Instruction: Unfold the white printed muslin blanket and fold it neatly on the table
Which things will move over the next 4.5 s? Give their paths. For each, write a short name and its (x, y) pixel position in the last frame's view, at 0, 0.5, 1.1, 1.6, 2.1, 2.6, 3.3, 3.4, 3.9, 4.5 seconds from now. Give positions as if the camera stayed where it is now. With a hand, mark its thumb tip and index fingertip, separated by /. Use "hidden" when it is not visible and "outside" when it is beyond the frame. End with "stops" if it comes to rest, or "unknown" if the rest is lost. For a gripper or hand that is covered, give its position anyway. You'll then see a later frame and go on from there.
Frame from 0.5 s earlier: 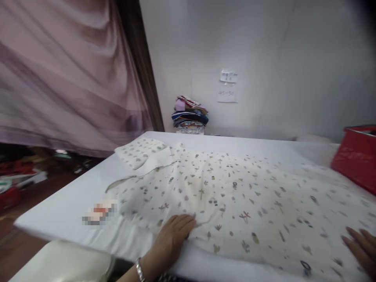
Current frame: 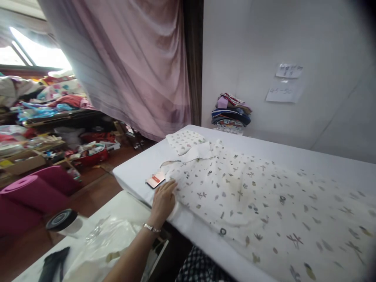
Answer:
large white printed muslin blanket: (264, 208) (255, 197) (278, 202) (273, 204) (252, 186) (248, 187) (263, 191) (265, 191) (249, 180) (229, 190)
smartphone with lit screen: (156, 180) (156, 180) (156, 180) (156, 180) (164, 173) (153, 172) (135, 169) stops
left hand: (171, 193)/(177, 183) (175, 179)/(171, 177) (202, 173)/(205, 170) (186, 178)/(188, 176) (165, 179)/(156, 171) (153, 176)/(146, 170) (196, 156)/(197, 162) (201, 152)/(202, 158) (193, 132)/(194, 126) (183, 155)/(182, 151)

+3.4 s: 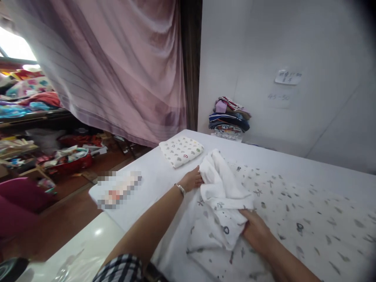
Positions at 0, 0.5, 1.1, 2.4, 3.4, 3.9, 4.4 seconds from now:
large white printed muslin blanket: (279, 215) (261, 205) (235, 212) (241, 206) (229, 203) (233, 208) (226, 205)
left hand: (201, 166)/(203, 173) (191, 142)/(192, 135) (180, 171)/(179, 164) (199, 195)/(210, 181) (166, 166)/(167, 172) (158, 177)/(156, 179) (152, 175)/(150, 180)
right hand: (238, 206)/(228, 199) (165, 203)/(167, 199) (224, 167)/(220, 164) (217, 164)/(219, 165) (220, 154)/(219, 155) (215, 169)/(217, 171) (208, 146)/(212, 141)

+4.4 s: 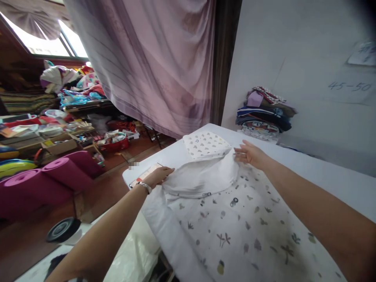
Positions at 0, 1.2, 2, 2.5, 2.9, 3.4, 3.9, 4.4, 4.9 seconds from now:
large white printed muslin blanket: (253, 219) (256, 219) (292, 217) (306, 239) (313, 256) outside outside outside outside
left hand: (175, 169)/(172, 173) (160, 179)/(159, 184) (222, 149)/(224, 149) (232, 185)/(222, 191) (232, 195)/(224, 192) (235, 221)/(236, 202) (235, 222)/(242, 217) (254, 240)/(256, 242) (256, 248)/(267, 245)
right hand: (239, 147)/(242, 141) (243, 177)/(242, 173) (242, 199)/(236, 197) (245, 202)/(238, 202) (237, 225)/(232, 226) (253, 236)/(242, 233) (261, 267)/(247, 261) (273, 255)/(266, 249) (271, 252)/(263, 237)

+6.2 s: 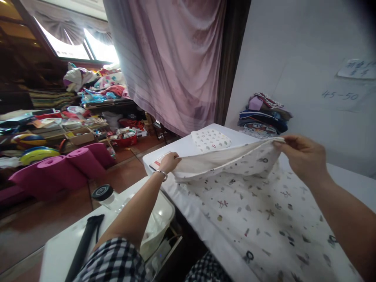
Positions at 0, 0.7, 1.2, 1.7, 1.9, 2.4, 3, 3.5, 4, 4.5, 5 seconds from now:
large white printed muslin blanket: (258, 211) (243, 186) (243, 178) (227, 172) (222, 171) (232, 181) (275, 223) (273, 213) (271, 208) (275, 209) (275, 209)
left hand: (181, 159)/(179, 160) (168, 158)/(171, 155) (180, 150)/(177, 154) (179, 156)/(179, 157) (179, 159)/(180, 156) (178, 161)/(179, 158) (180, 159)/(179, 158) (240, 146)/(239, 147) (240, 147)/(242, 150) stops

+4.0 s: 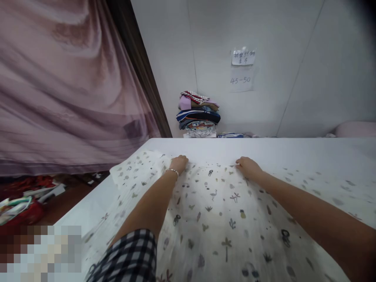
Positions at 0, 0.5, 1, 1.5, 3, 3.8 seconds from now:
large white printed muslin blanket: (235, 223) (238, 228) (238, 228) (238, 225) (235, 220) (243, 219)
left hand: (183, 163)/(187, 164) (183, 163)/(185, 164) (183, 165)/(186, 166) (185, 158)/(187, 157) (198, 156)/(198, 158) (206, 162)/(206, 161)
right hand: (237, 165)/(237, 166) (242, 179)/(238, 179) (242, 179)/(241, 181) (243, 167)/(244, 171) (248, 164)/(251, 164) (303, 178)/(297, 176)

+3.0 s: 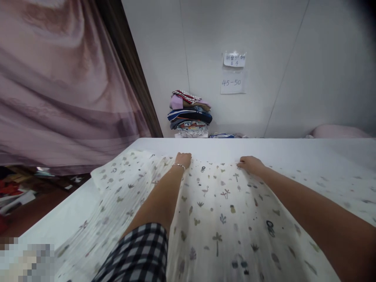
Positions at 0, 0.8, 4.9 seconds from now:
large white printed muslin blanket: (226, 219) (232, 217) (245, 248)
left hand: (190, 156)/(189, 158) (197, 162)/(197, 161) (72, 269)/(70, 266)
right hand: (238, 164)/(241, 164) (288, 176)/(282, 174) unknown

